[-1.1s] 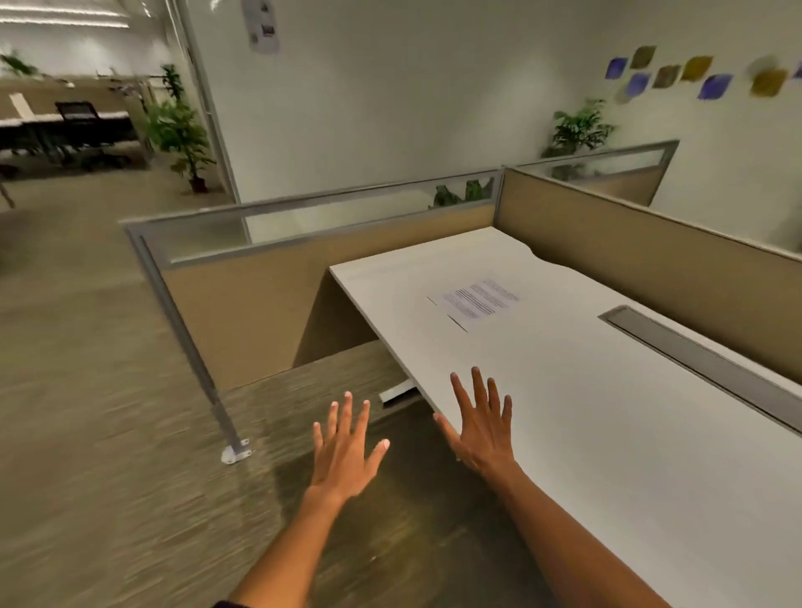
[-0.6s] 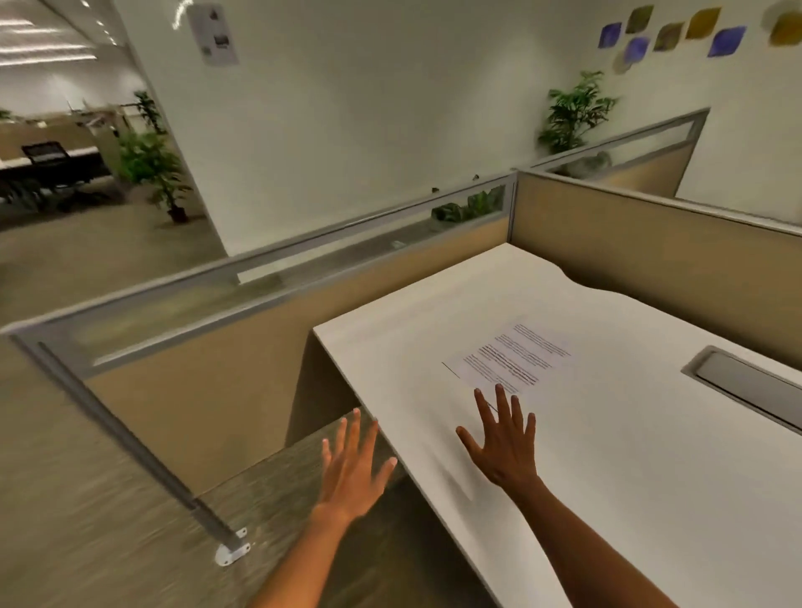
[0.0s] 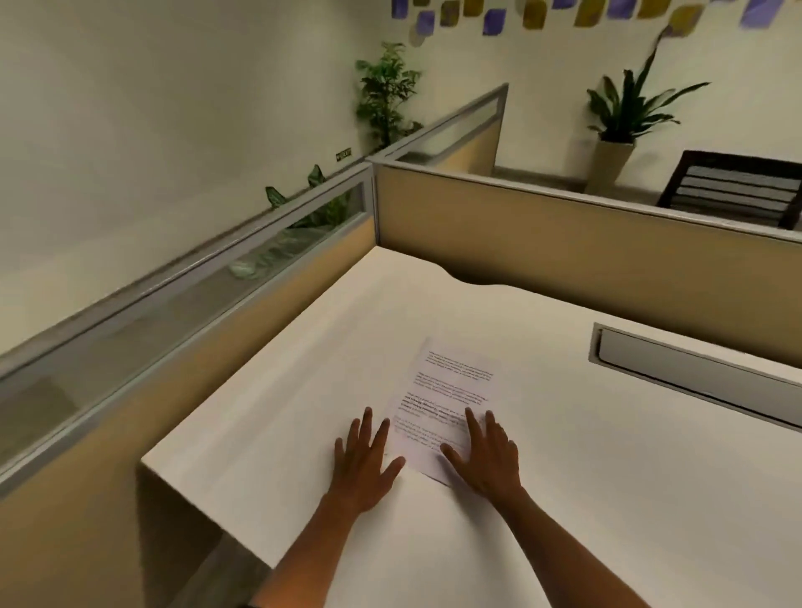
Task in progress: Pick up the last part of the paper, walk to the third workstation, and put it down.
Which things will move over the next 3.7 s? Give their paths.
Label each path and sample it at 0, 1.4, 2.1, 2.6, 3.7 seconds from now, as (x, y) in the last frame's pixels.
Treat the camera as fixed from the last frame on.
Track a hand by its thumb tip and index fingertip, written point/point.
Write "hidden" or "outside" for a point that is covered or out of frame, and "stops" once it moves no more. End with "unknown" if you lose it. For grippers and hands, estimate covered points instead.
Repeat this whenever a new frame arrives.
white printed sheet of paper: (444, 406) (438, 400) (497, 407) (564, 463) (560, 476)
left hand: (399, 458)/(383, 417) (396, 419)/(405, 391) (442, 414)/(437, 414) (507, 465)/(493, 460) (519, 501)/(514, 454)
right hand: (443, 446)/(471, 411) (459, 407)/(480, 410) (534, 437)/(538, 433) (623, 500)/(628, 488) (590, 526)/(616, 501)

